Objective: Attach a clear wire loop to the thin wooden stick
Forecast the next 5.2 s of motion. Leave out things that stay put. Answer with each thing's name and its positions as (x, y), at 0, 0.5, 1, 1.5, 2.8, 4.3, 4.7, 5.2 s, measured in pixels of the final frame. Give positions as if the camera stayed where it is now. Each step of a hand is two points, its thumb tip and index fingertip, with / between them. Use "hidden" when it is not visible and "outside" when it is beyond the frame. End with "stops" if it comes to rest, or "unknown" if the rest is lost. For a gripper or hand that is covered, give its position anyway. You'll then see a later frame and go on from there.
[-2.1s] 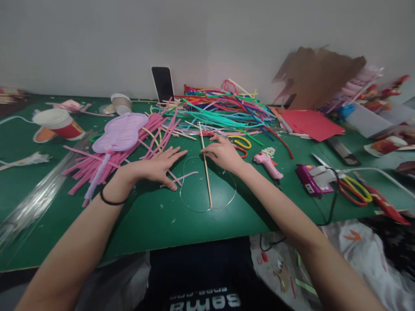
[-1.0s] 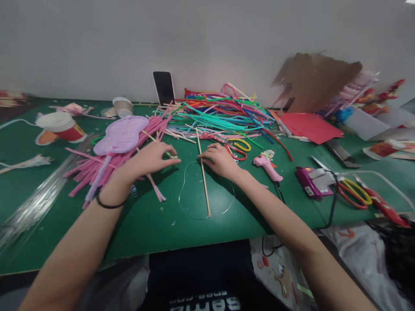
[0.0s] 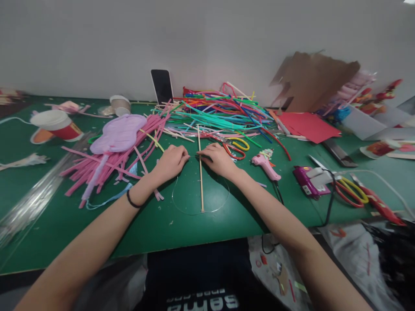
left hand: (189, 157)/(187, 160) (190, 156)/(188, 160) (190, 156)/(188, 159) (191, 156)/(189, 159) (195, 155)/(199, 154) (197, 156)/(198, 156) (201, 158)/(196, 161) (200, 160)/(196, 162)
right hand: (201, 159)/(195, 156) (204, 155)/(195, 156) (208, 156)/(196, 156) (207, 155)/(197, 153) (209, 156)/(197, 153) (206, 158)/(203, 152) (206, 158)/(205, 159) (205, 159)/(206, 160)

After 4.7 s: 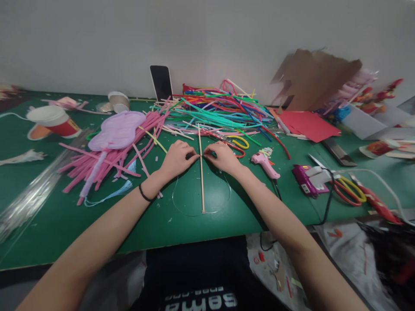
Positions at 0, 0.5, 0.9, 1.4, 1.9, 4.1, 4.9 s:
pink hot glue gun: (265, 162) (265, 162) (265, 162) (265, 162) (263, 160) (236, 203) (235, 202)
left hand: (201, 156)/(195, 159) (199, 158)/(195, 160) (198, 159)/(198, 159) (201, 161)/(204, 157) (206, 175)/(208, 168) stops
right hand: (205, 156)/(205, 157) (205, 157)/(205, 158) (205, 159)/(204, 159) (274, 148)/(270, 153) (262, 169)/(273, 165) (239, 215)/(239, 217) (238, 214)/(238, 217)

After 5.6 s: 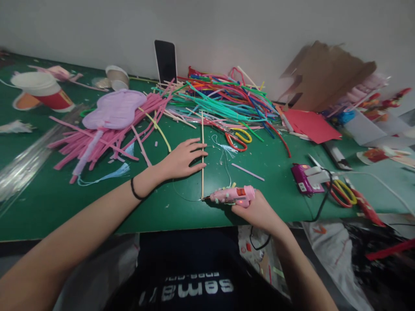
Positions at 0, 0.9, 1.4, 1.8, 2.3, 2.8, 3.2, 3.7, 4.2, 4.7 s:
pink hot glue gun: (234, 195) (234, 194) (236, 194) (235, 194) (246, 186) (248, 161) (230, 131) (230, 131) (225, 133) (219, 137)
left hand: (205, 166)/(207, 157) (205, 166)/(208, 157) (205, 167)/(208, 158) (205, 166)/(208, 157) (206, 166)/(209, 157) (202, 154)/(207, 146) (194, 146)/(193, 146) (189, 143)/(188, 145) stops
right hand: (237, 207)/(232, 208) (236, 205)/(240, 209) (237, 205)/(239, 209) (237, 206)/(241, 209) (235, 198)/(225, 187) (238, 176)/(232, 171) (225, 143)/(224, 141) (222, 143)/(222, 138) (217, 143)/(219, 143) (215, 145)/(218, 142)

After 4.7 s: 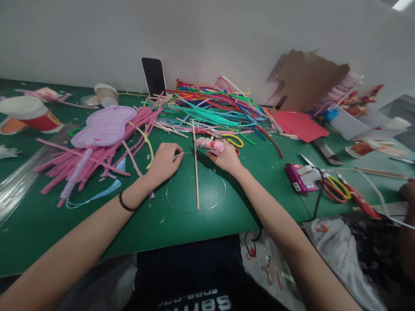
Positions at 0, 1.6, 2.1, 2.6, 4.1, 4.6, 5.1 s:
pink hot glue gun: (211, 145) hidden (218, 148) (219, 149) (218, 147) (218, 148) (240, 154)

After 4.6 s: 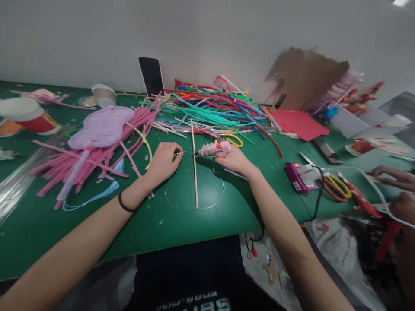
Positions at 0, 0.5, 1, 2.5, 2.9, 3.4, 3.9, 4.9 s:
pink hot glue gun: (217, 148) (239, 153) (259, 159) (264, 165) stops

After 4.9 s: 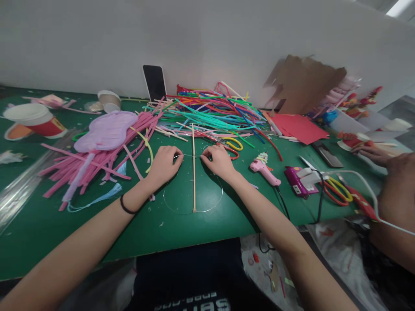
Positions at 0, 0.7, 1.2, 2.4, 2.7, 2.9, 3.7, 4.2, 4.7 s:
right hand: (202, 156)/(204, 159) (202, 155)/(203, 158) (202, 155)/(204, 158) (200, 155)/(204, 159) (200, 155)/(203, 158) (199, 155)/(203, 158) (200, 155)/(202, 157) (200, 155)/(191, 147) (200, 156)/(190, 150)

